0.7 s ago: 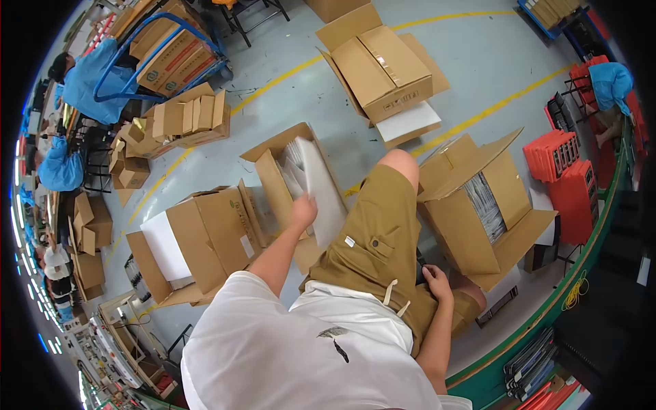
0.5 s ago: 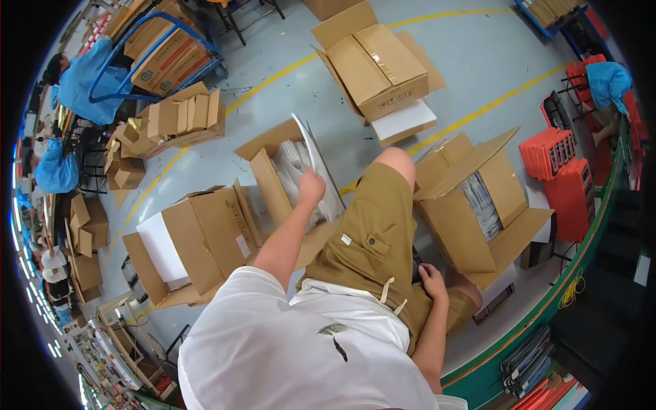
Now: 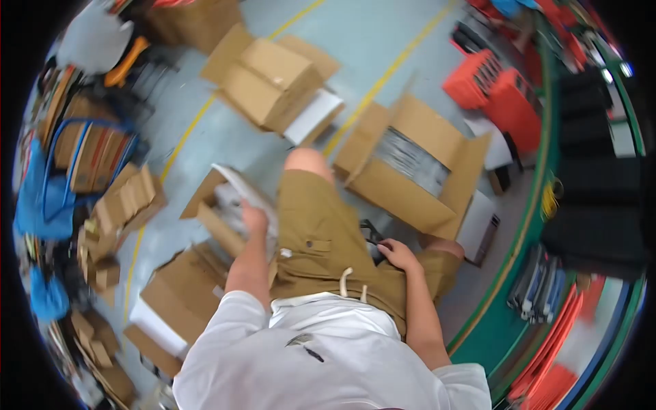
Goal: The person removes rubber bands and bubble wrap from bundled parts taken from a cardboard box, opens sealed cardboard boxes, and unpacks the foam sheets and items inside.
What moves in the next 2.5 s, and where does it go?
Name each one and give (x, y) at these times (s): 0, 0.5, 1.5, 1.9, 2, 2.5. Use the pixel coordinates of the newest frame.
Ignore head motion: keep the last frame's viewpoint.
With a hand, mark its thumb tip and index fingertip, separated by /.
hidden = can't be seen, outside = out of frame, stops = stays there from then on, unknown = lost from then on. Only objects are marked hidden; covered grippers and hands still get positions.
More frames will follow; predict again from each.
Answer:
white foam sheet: (247, 195) (267, 190) stops
left hand: (255, 211)/(242, 199) (267, 201)/(264, 200) (412, 188)/(413, 174) (382, 233)/(382, 216) stops
right hand: (381, 246)/(383, 244) (380, 247)/(382, 245) (393, 229)/(394, 229) (383, 200)/(388, 189) (379, 191)/(383, 176) (377, 180)/(378, 178)

